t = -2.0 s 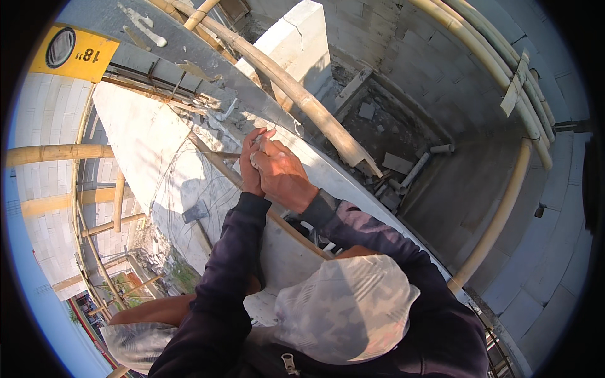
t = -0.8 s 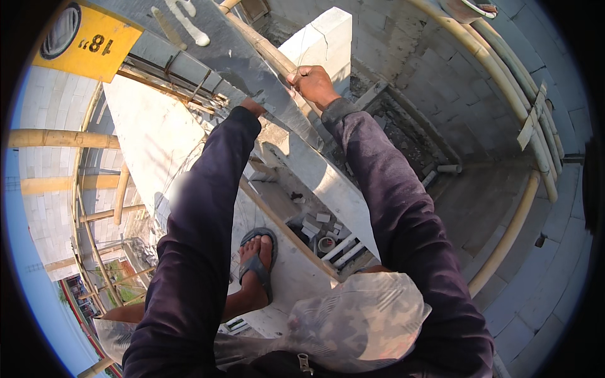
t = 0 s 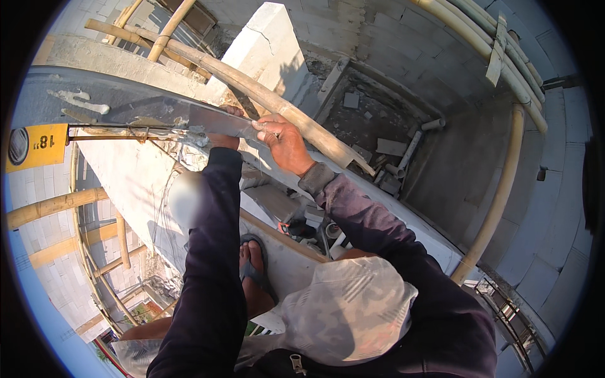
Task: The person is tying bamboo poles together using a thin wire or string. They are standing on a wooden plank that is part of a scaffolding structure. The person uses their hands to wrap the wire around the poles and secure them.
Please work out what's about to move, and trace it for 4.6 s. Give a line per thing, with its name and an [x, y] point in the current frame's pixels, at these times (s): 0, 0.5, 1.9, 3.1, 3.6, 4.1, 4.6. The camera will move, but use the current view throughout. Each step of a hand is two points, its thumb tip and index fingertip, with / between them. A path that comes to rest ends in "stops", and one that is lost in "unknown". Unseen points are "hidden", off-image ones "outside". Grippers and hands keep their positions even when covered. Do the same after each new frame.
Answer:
thin white string: [244, 130] [237, 134] [373, 188] [418, 238] [411, 225] [333, 187] [301, 147]
left hand: [205, 108]/[225, 110] [203, 105]/[226, 111] [230, 136]/[223, 129] [346, 192]/[346, 191] [326, 189]/[335, 179] [168, 241]/[168, 236] [189, 223]/[189, 221]
right hand: [261, 136]/[257, 128] [250, 133]/[255, 122] [243, 119]/[230, 120] [472, 270]/[471, 268] [468, 280]/[472, 278] [428, 197]/[424, 192] [323, 205]/[316, 201]

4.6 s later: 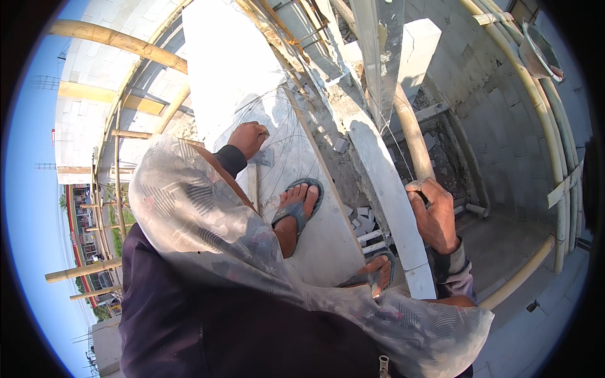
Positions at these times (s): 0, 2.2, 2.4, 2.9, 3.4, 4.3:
thin white string: [397, 146] [474, 223] [501, 178] [423, 212] [428, 217] [422, 143]
left hand: [265, 137]/[265, 136] [478, 164]/[452, 145] [474, 140]/[446, 130] [340, 109]/[326, 115] [398, 134]/[407, 135] [333, 85]/[334, 83]
right hand: [416, 195]/[414, 189] [496, 239]/[484, 187] [541, 217]/[511, 227] [529, 336]/[525, 333] [539, 281]/[544, 273] [486, 161]/[486, 157]

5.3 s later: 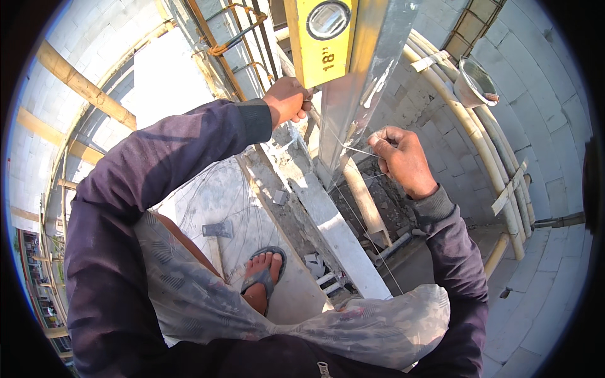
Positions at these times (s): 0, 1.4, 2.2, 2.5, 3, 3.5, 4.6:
thin white string: [354, 149] [342, 145] [331, 151] [336, 148] [329, 149] [327, 131] [315, 124]
left hand: [309, 90]/[307, 99] [321, 126]/[321, 104] [318, 164]/[314, 163] [304, 156]/[305, 165] [295, 150]/[298, 156] [300, 94]/[304, 91] [294, 95]/[301, 88]
right hand: [374, 142]/[373, 151] [371, 139]/[371, 141] [346, 141]/[355, 141] [359, 154]/[364, 147] [348, 162]/[350, 162] [346, 147]/[359, 136] [337, 139]/[355, 140]

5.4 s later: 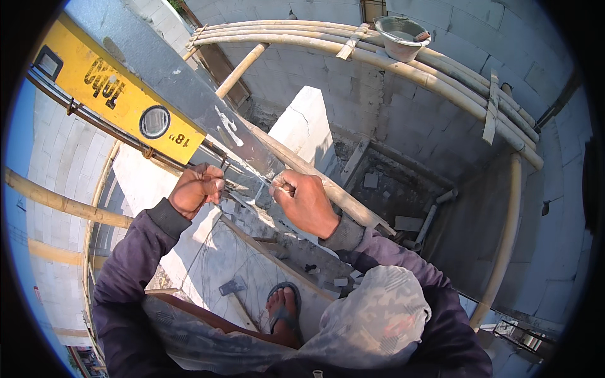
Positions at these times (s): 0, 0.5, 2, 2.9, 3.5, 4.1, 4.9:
thin white string: [253, 176] [247, 172] [285, 189] [476, 237] [481, 301] [515, 322] [547, 326]
left hand: [221, 184]/[220, 176] [207, 165]/[202, 160] [227, 120]/[244, 136] [400, 278]/[402, 271] [363, 285]/[366, 279] [509, 360]/[504, 358] [549, 322]/[546, 316]
right hand: [275, 190]/[283, 190] [271, 173]/[281, 166] [324, 210]/[327, 209] unknown

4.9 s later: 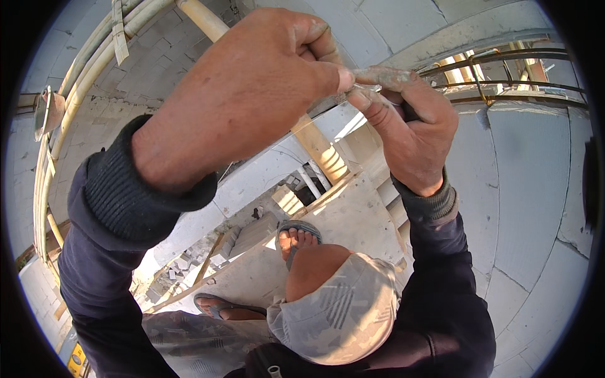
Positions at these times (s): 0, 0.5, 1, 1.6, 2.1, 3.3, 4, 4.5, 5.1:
thin white string: [364, 88] [290, 266] [166, 236] [121, 354] [129, 370] [130, 377] [132, 377] [90, 349] [89, 227]
left hand: [339, 87]/[315, 86] outside/[140, 362] [165, 376]/[156, 353] unknown
right hand: [355, 100]/[360, 81] outside outside outside outside outside outside unknown

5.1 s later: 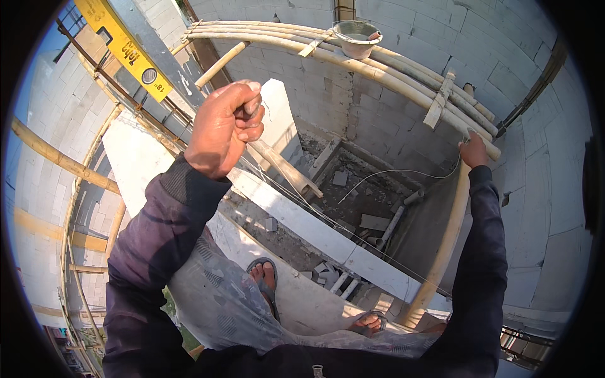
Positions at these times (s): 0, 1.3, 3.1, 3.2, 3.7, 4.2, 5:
thin white string: [388, 172] [315, 183] [233, 180] [226, 177] [304, 178] [442, 204] [400, 101]
left hand: [253, 81]/[243, 103] [217, 143]/[217, 144] [228, 187]/[235, 187] [232, 197]/[235, 191] [387, 268]/[400, 244] [397, 161]/[383, 136] [382, 67]/[394, 81]
right hand: [459, 139]/[470, 130] [317, 123]/[316, 130] [208, 162]/[209, 165] [212, 150]/[213, 155] [337, 78]/[342, 91] [444, 103]/[440, 117] [434, 79]/[432, 84]

